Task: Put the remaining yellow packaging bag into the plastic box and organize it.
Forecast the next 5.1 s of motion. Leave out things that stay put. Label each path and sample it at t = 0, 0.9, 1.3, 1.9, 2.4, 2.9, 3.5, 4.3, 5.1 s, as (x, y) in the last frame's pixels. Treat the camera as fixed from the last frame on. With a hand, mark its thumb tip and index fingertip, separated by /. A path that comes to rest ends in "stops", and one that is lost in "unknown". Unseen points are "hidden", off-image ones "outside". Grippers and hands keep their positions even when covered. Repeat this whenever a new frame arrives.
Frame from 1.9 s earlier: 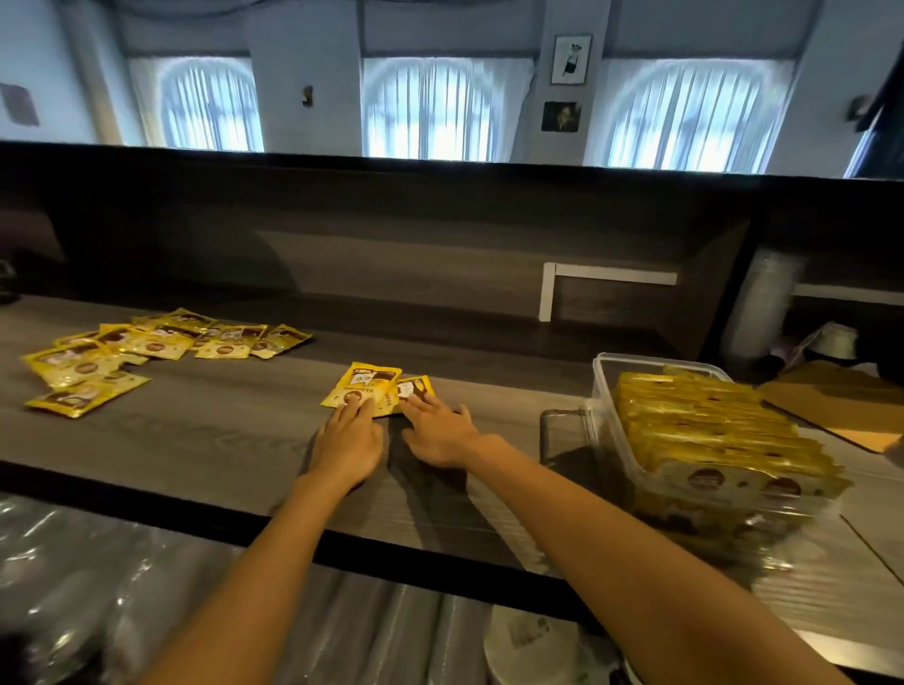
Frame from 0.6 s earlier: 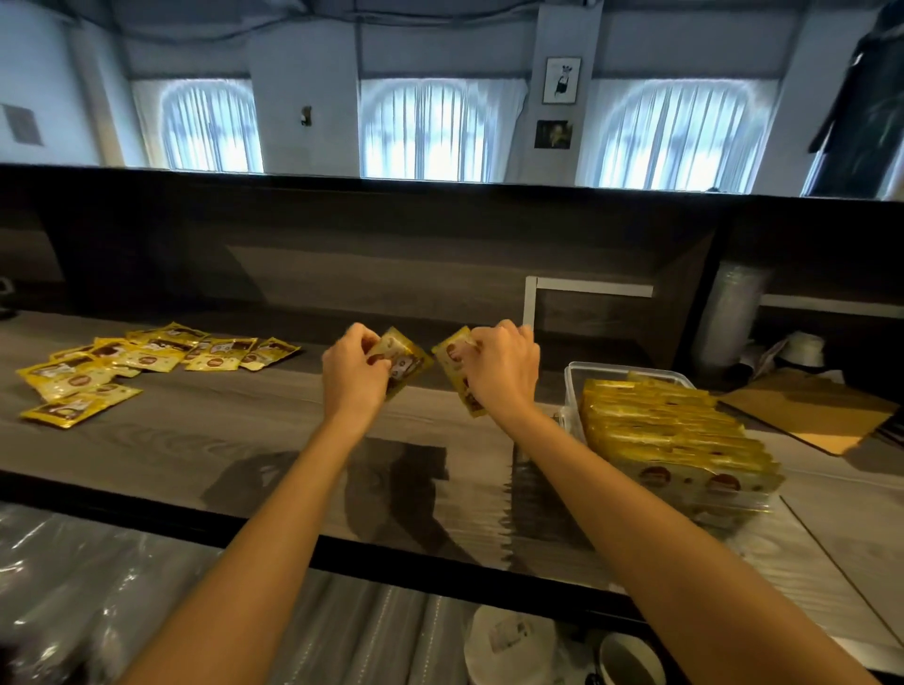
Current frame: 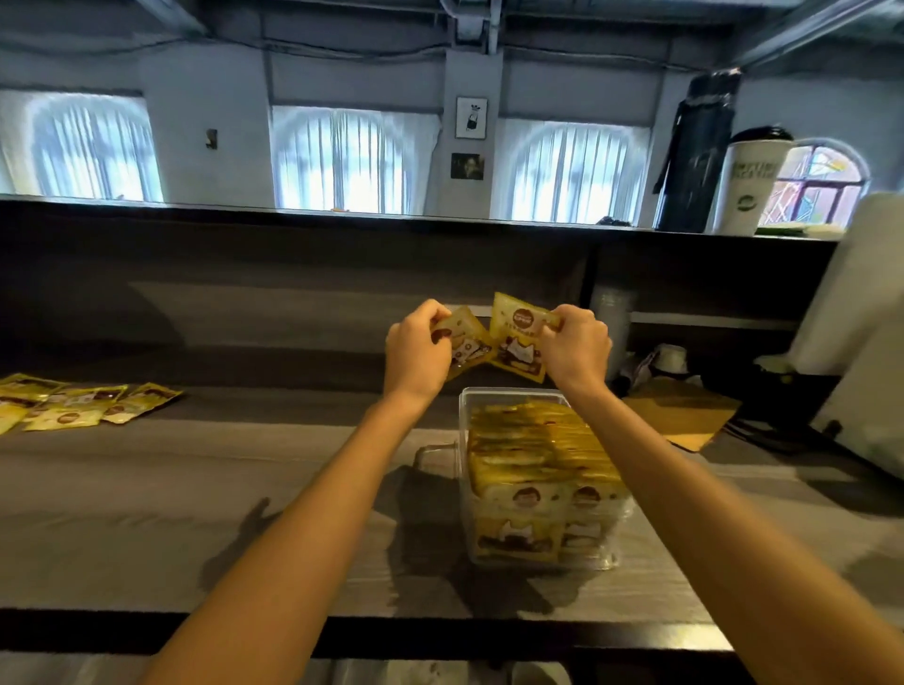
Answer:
yellow sachet: (463, 342) (501, 401) (502, 412) hidden hidden hidden hidden hidden hidden
yellow sachet: (520, 336) (549, 403) (550, 413) hidden hidden hidden hidden hidden hidden
yellow sachet: outside outside outside outside outside outside outside (177, 460) (350, 311)
yellow sachet: (73, 408) (73, 408) (73, 408) (73, 408) (73, 408) (73, 408) (81, 409) (262, 455) (417, 339)
left hand: (441, 330)/(453, 322) (494, 391)/(502, 399) (502, 392)/(493, 424) (410, 345)/(415, 350) (215, 355)/(225, 378) outside outside (177, 466)/(194, 420) (339, 317)/(356, 317)
right hand: (550, 318)/(548, 320) (561, 395)/(545, 397) (555, 394)/(552, 413) (466, 348)/(464, 355) (292, 364)/(293, 380) (94, 409)/(104, 408) (55, 437)/(67, 417) (252, 446)/(277, 421) (423, 316)/(419, 303)

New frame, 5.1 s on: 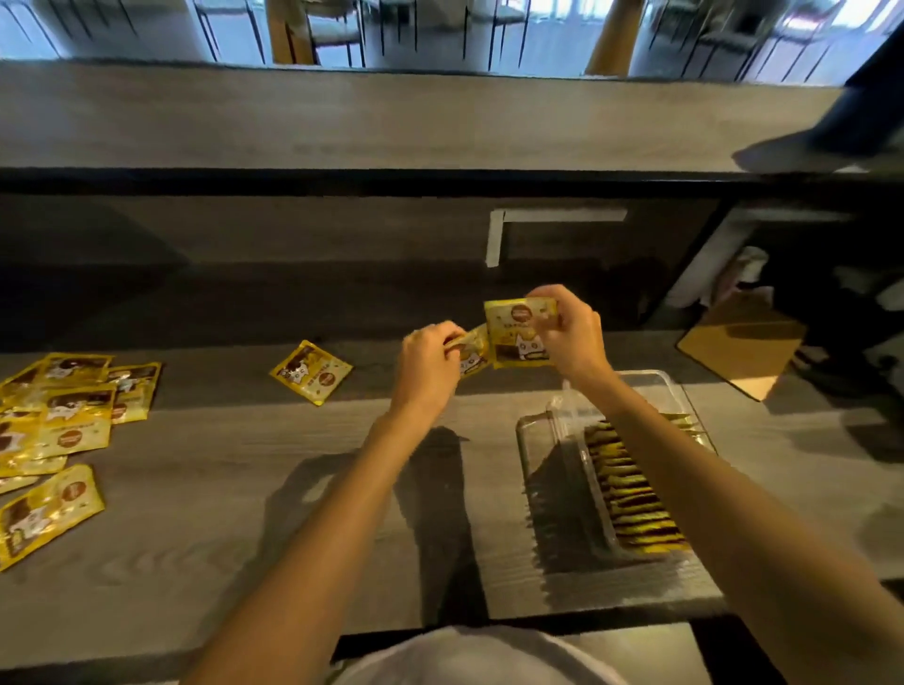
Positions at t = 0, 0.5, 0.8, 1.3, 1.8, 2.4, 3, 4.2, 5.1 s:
yellow sachet: (472, 350) (641, 388) (624, 398) (625, 412) hidden hidden hidden hidden hidden
yellow sachet: (521, 332) (658, 373) (646, 393) (649, 405) hidden hidden hidden hidden hidden
yellow sachet: (311, 371) (311, 371) (311, 371) (311, 371) (311, 371) (311, 371) (288, 393) (420, 358) (645, 372)
yellow sachet: (45, 514) (45, 514) (45, 514) (45, 514) (45, 514) (45, 514) (103, 484) (341, 374) (631, 386)
left hand: (450, 343)/(465, 333) (617, 373)/(632, 364) (608, 403)/(619, 402) (599, 404)/(620, 408) (540, 368)/(550, 360) (224, 431)/(226, 422) (180, 482)/(155, 455) (322, 366)/(338, 356) (609, 386)/(627, 375)
right hand: (537, 321)/(529, 299) (686, 356)/(678, 347) (658, 384)/(644, 382) (658, 387)/(637, 398) (605, 362)/(591, 363) (287, 435)/(294, 392) (275, 429)/(277, 395) (427, 343)/(431, 348) (672, 364)/(660, 366)

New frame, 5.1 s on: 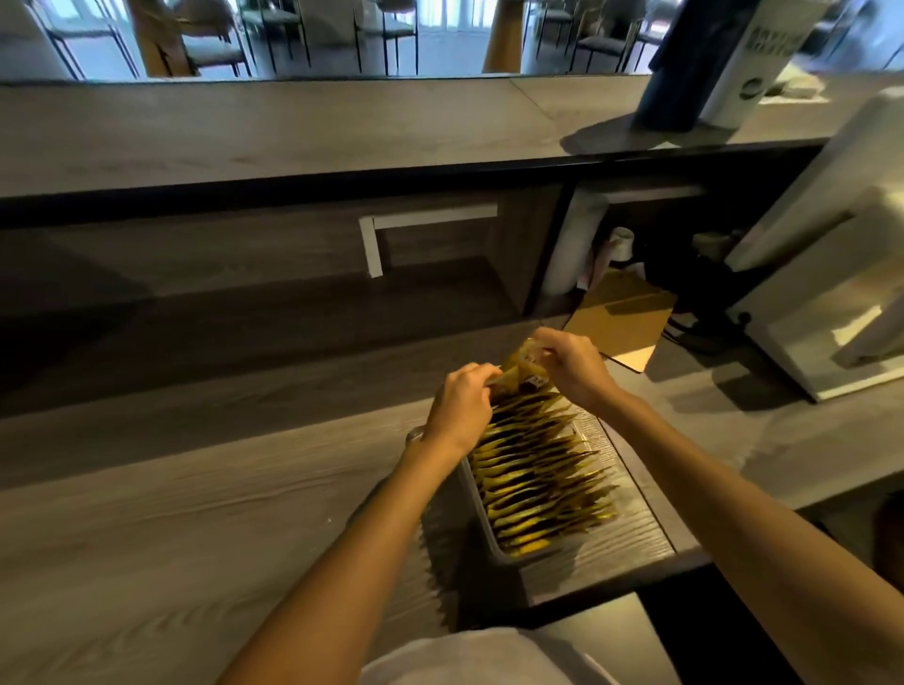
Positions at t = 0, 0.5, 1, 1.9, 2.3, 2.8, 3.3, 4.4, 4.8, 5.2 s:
yellow sachet: (527, 363) (522, 389) hidden hidden hidden hidden hidden hidden hidden hidden
yellow sachet: hidden hidden hidden outside outside (71, 522) (130, 541) (369, 372) (483, 374) (483, 393)
yellow sachet: outside outside outside outside (60, 450) (220, 441) (289, 514) (446, 339) (528, 351) (515, 375)
left hand: (481, 384)/(501, 371) (484, 398)/(503, 396) (363, 365)/(382, 352) outside outside (68, 545)/(88, 476) (160, 536)/(120, 502) (356, 355)/(349, 346) (467, 366)/(471, 358) (467, 396)/(488, 382)
right hand: (542, 352)/(532, 356) (521, 381)/(502, 387) (435, 366)/(429, 364) outside (42, 506)/(40, 468) (183, 499)/(195, 462) (225, 498)/(251, 454) (459, 328)/(448, 309) (552, 331)/(536, 324) (516, 364)/(504, 366)

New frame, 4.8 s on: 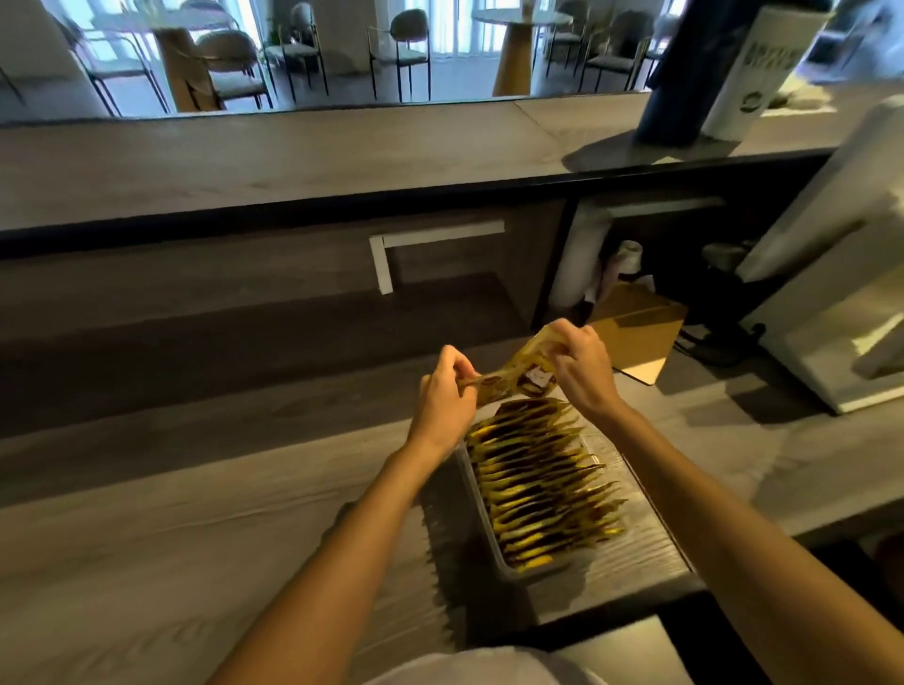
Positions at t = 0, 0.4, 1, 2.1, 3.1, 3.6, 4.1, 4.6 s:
yellow sachet: (487, 387) (489, 407) hidden hidden hidden hidden hidden hidden
yellow sachet: (534, 364) (525, 384) hidden hidden hidden hidden hidden hidden
yellow sachet: hidden hidden hidden outside (130, 521) (193, 503) (310, 390) (510, 336)
yellow sachet: hidden hidden hidden outside outside (68, 593) (224, 445) (448, 355)
left hand: (472, 380)/(475, 372) (473, 410)/(494, 395) (443, 398)/(465, 389) outside outside (63, 580)/(48, 507) (211, 424)/(206, 424) (426, 354)/(429, 353)
right hand: (557, 344)/(540, 337) (522, 378)/(510, 379) (501, 378)/(491, 390) outside (70, 539)/(115, 478) (168, 480)/(190, 475) (304, 372)/(309, 370) (528, 328)/(522, 317)

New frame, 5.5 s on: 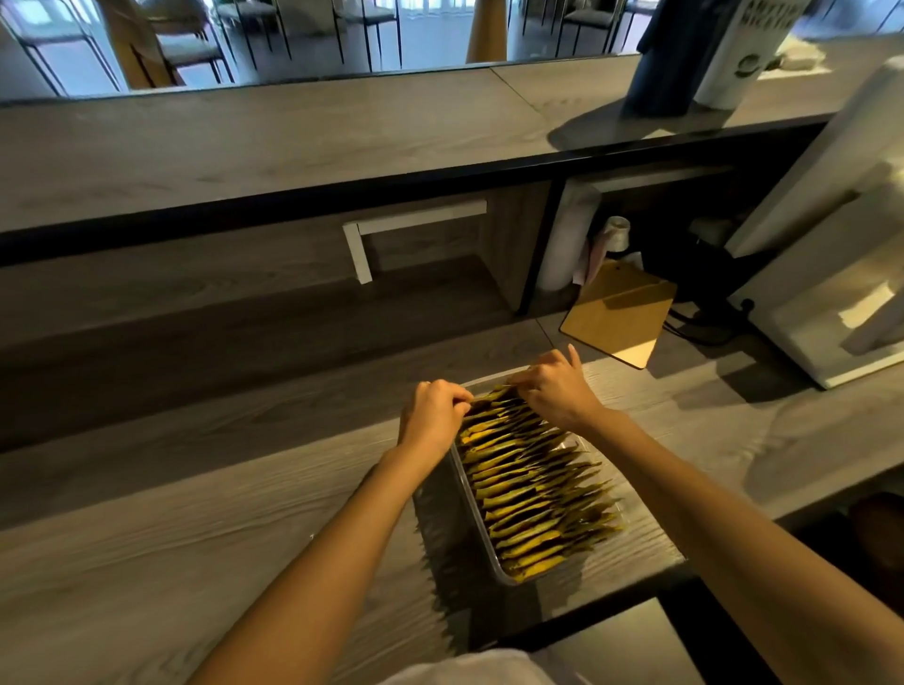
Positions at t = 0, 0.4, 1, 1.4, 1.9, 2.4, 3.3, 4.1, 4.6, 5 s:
yellow sachet: outside outside outside outside outside (18, 568) (203, 434) (505, 334) (530, 350) (511, 370)
yellow sachet: outside outside outside outside outside outside (119, 485) (448, 356) (486, 367) (481, 389)
left hand: (467, 398)/(473, 393) (460, 388)/(462, 381) (29, 495)/(55, 479) outside outside outside (67, 480)/(88, 462) (434, 352)/(442, 350) (476, 351)/(484, 349) (471, 387)/(481, 383)
right hand: (521, 381)/(502, 378) (501, 371)/(495, 373) (131, 488)/(132, 467) outside outside (8, 589)/outside (198, 415)/(201, 408) (519, 323)/(510, 316) (543, 338)/(532, 344) (516, 358)/(509, 370)

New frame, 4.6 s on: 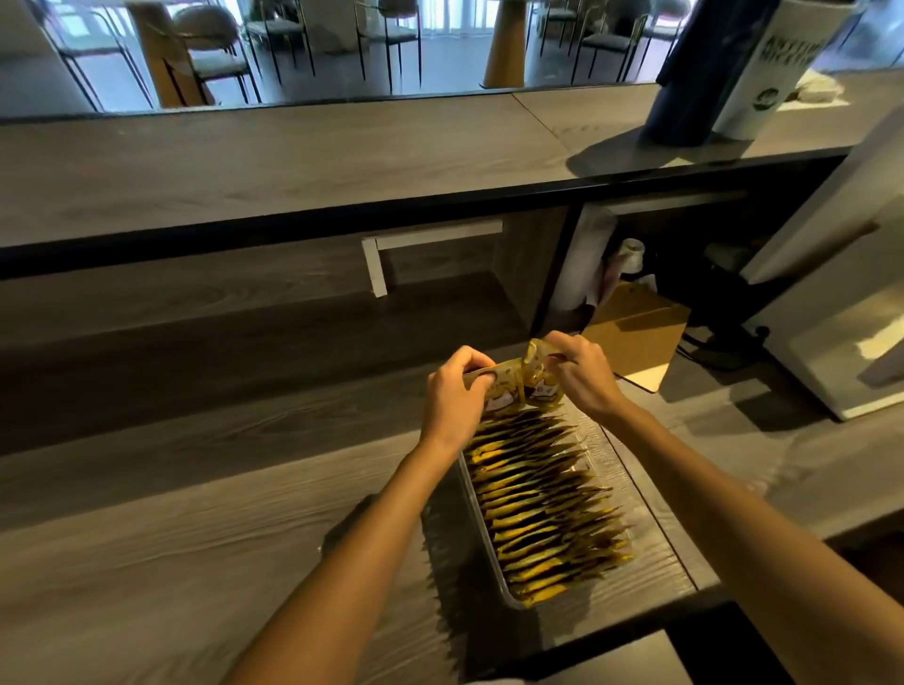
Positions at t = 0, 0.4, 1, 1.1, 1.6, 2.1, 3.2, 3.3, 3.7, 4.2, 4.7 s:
yellow sachet: (542, 371) (524, 389) hidden hidden hidden hidden hidden hidden hidden hidden hidden
yellow sachet: (499, 387) (493, 407) hidden hidden hidden hidden hidden hidden hidden hidden hidden
yellow sachet: outside outside outside outside outside outside (48, 534) (51, 539) (93, 498) (272, 386) (506, 353)
yellow sachet: outside outside outside outside outside outside outside outside outside (184, 422) (444, 377)
left hand: (489, 371)/(498, 369) (483, 406)/(493, 402) (454, 397)/(461, 389) (406, 383)/(415, 373) outside/(10, 496) outside outside outside outside (147, 427)/(151, 419) (426, 382)/(429, 380)
right hand: (556, 360)/(545, 366) (528, 378)/(520, 390) (506, 394)/(497, 388) (471, 392)/(463, 381) (88, 505)/(81, 480) outside (22, 548)/(75, 476) (27, 554)/(81, 477) (84, 497)/(103, 464) (279, 387)/(276, 379) (526, 350)/(511, 339)

